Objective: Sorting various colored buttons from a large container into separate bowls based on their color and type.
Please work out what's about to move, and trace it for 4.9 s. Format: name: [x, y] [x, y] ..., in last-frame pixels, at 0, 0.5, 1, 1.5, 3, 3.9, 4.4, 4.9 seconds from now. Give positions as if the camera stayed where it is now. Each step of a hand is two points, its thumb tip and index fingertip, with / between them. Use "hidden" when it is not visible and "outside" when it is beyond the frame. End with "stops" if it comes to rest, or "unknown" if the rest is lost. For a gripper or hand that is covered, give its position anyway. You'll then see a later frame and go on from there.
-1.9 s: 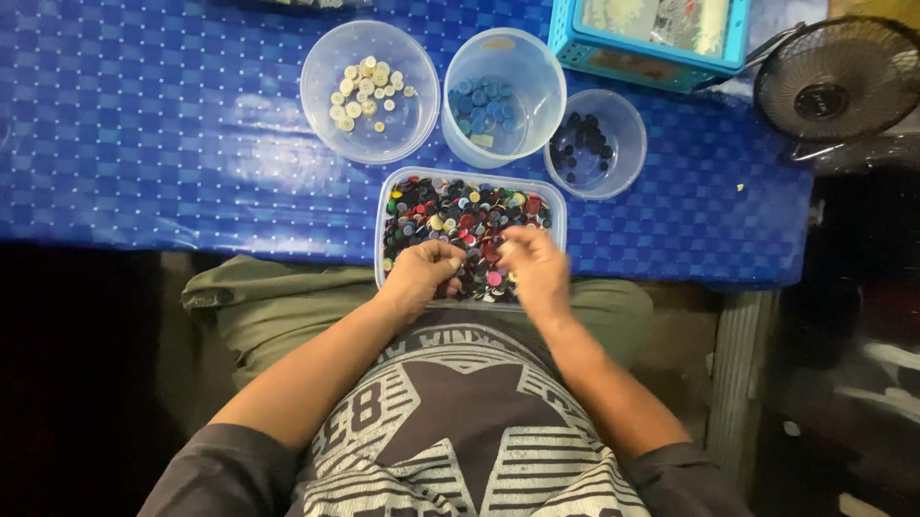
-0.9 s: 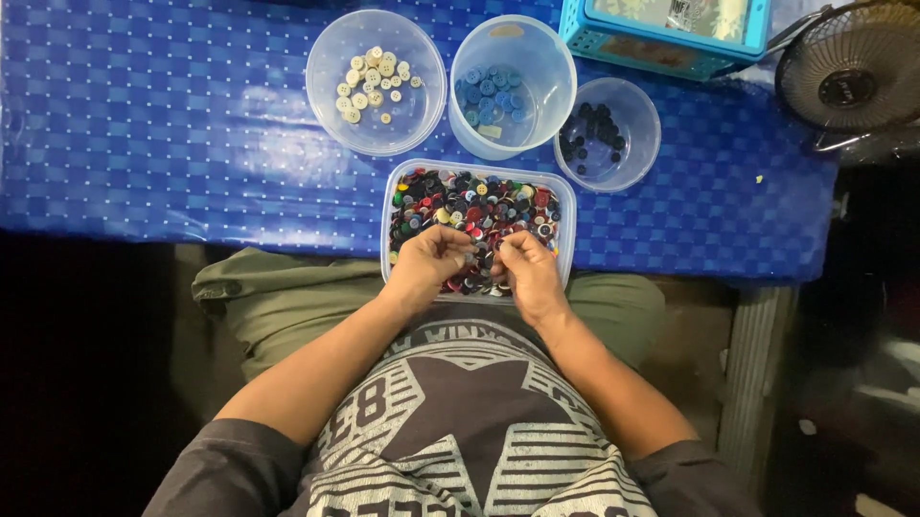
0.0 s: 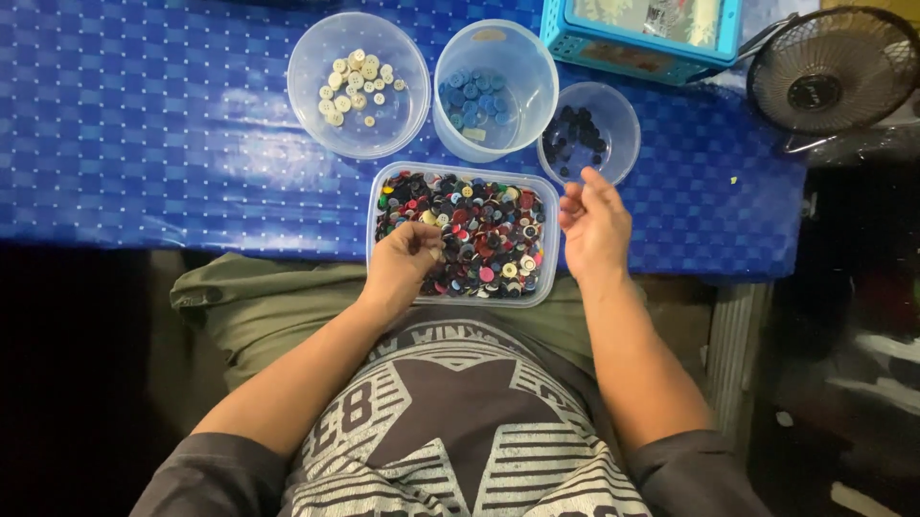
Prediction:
small black button: hidden hidden [461, 263] [479, 254] [484, 261] [557, 194] hidden hidden
left hand: [435, 255]/[438, 235] [424, 250]/[429, 236] [430, 254]/[431, 239] [428, 254]/[432, 241] [162, 273]/[154, 272] [140, 279]/[118, 280] [421, 269]/[424, 265] [427, 269]/[428, 260]
right hand: [584, 192]/[583, 175] [505, 267]/[507, 262] [464, 269]/[465, 265] [480, 254]/[482, 250] [491, 247]/[495, 253] [559, 190]/[564, 183] [502, 293]/[500, 289] [479, 280]/[476, 268]

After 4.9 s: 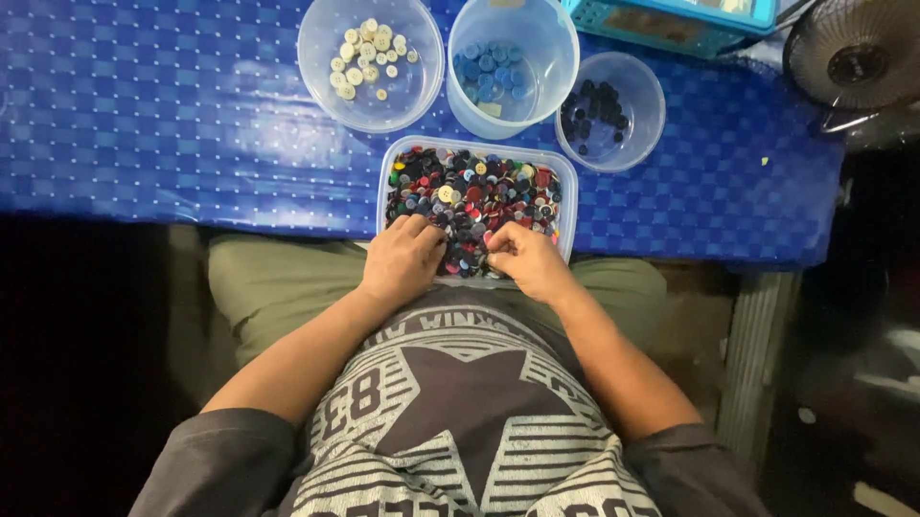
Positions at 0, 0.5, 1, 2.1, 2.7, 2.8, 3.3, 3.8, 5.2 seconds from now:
small black button: [487, 254] [499, 241] [547, 199] hidden hidden hidden hidden hidden hidden
small black button: hidden hidden hidden hidden [490, 257] [491, 250] [526, 221] hidden hidden
right hand: [494, 260]/[491, 247] [503, 244]/[499, 231] [550, 196]/[544, 196] [534, 259]/[531, 260] [494, 264]/[491, 256] [496, 259]/[491, 250] [533, 218]/[530, 215] [508, 235]/[499, 225] [605, 166]/[616, 145]

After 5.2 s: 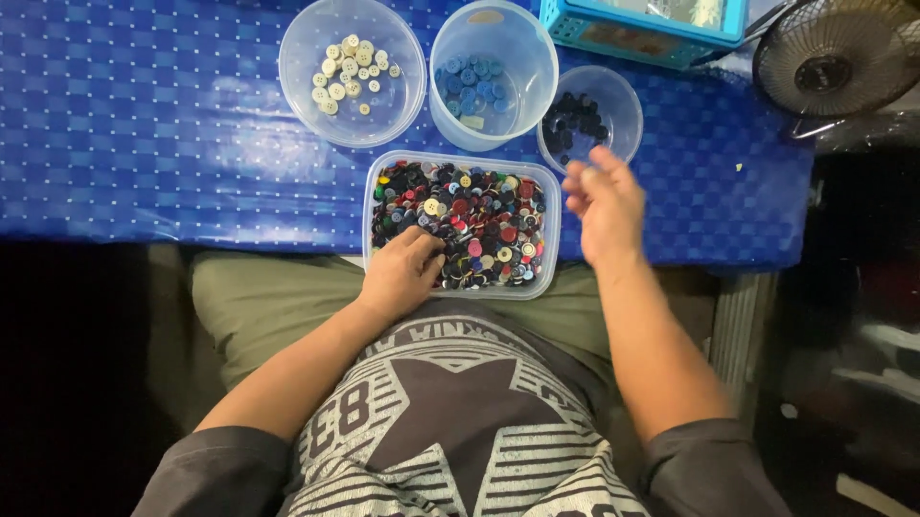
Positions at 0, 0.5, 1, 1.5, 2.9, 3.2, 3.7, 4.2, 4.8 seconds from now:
left hand: [440, 258]/[440, 247] [435, 248]/[436, 239] [437, 231]/[411, 184] [445, 260]/[454, 223] [427, 216]/[424, 202] [436, 227]/[432, 221] [427, 219]/[425, 209] [429, 232]/[433, 213] [422, 216]/[432, 209]
right hand: [586, 174]/[596, 153] [443, 231]/[428, 204] [485, 255]/[484, 228] [498, 242]/[496, 220] [478, 252]/[488, 223] [475, 238]/[476, 221] [487, 234]/[487, 233] [505, 236]/[497, 234] [492, 250]/[497, 236]

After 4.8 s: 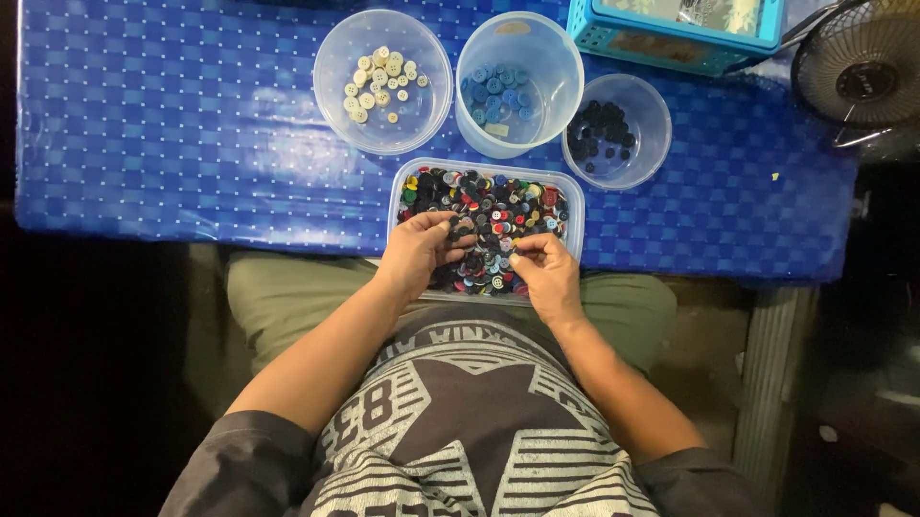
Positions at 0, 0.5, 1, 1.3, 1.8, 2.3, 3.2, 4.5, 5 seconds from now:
small black button: [512, 251] [512, 249] [514, 250] [514, 250] [516, 249] [607, 175] hidden hidden hidden
left hand: [446, 223]/[455, 216] [448, 230]/[458, 217] [455, 236]/[458, 220] [456, 234]/[466, 225] [440, 213]/[464, 220] [450, 226]/[464, 223] [428, 209]/[474, 220] [420, 220]/[426, 206] [432, 207]/[434, 185]
right hand: [514, 258]/[520, 244] [513, 253]/[514, 249] [516, 254]/[519, 242] [516, 254]/[522, 245] [519, 252]/[524, 242] [606, 184]/[615, 177] [472, 254]/[470, 243] [644, 158]/[647, 145] [529, 251]/[523, 241]

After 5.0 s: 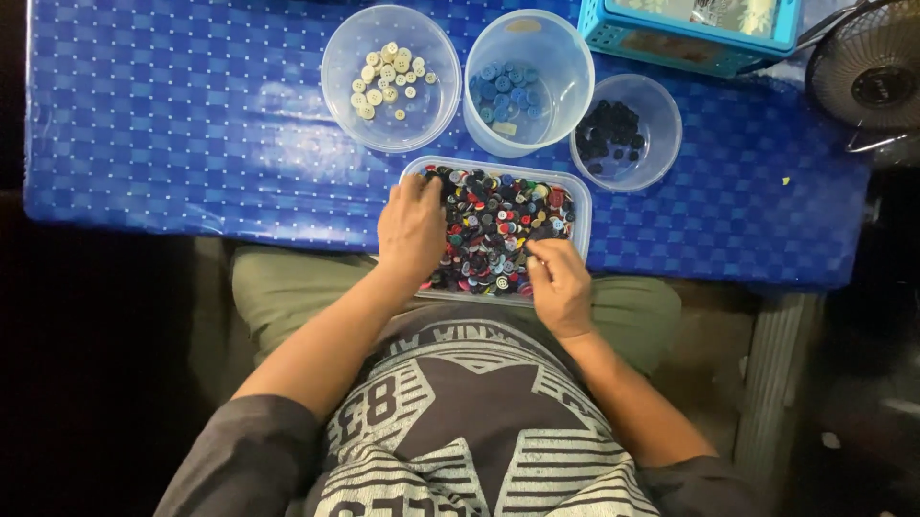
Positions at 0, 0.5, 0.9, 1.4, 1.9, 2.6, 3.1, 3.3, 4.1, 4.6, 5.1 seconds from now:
handful of mixed buttons: hidden hidden [456, 230] [454, 236] [464, 240] [468, 243] [465, 244] [465, 246] [467, 245] [468, 250] [469, 253]
small black button: hidden hidden hidden hidden hidden [517, 236] [517, 239] [520, 240] [599, 180] hidden hidden
left hand: [437, 209]/[438, 187] [471, 234]/[477, 215] [459, 232]/[459, 220] [432, 203]/[458, 209] [422, 206]/[469, 213] [453, 223]/[476, 220] [457, 235]/[466, 225] [451, 223]/[468, 225] [459, 239]/[472, 227] [450, 223]/[475, 223] [462, 219]/[493, 230]
right hand: [533, 255]/[527, 245] [523, 257]/[520, 248] [520, 259]/[519, 250] [520, 260]/[518, 252] [516, 260]/[514, 252] [520, 236]/[519, 244] [521, 241]/[518, 238] [523, 241]/[522, 240] [597, 194]/[608, 181] [491, 244]/[485, 232] [472, 248]/[480, 244]

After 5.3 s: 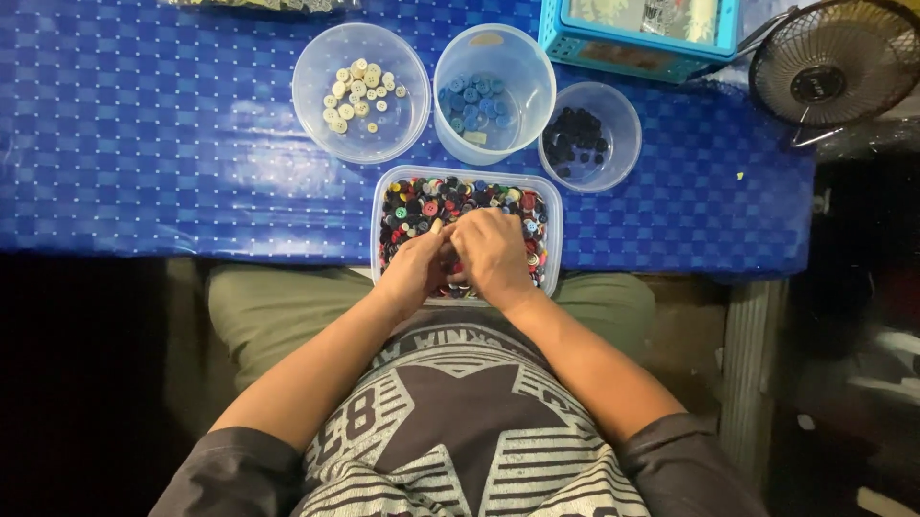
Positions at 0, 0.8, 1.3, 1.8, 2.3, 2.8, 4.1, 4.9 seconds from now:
small black button: hidden hidden hidden [459, 252] [540, 204] hidden hidden hidden
left hand: [441, 224]/[466, 228] [447, 245]/[449, 232] [414, 208]/[463, 221] [424, 214]/[466, 228] [443, 234]/[456, 227] [429, 223]/[455, 225] [434, 239]/[425, 217] [436, 227]/[438, 206]
right hand: [456, 229]/[460, 238] [595, 170]/[593, 165] [497, 229]/[494, 222] [460, 251]/[465, 249] [543, 204]/[550, 204] [530, 222]/[530, 202] [502, 248]/[519, 224] [484, 247]/[474, 220]

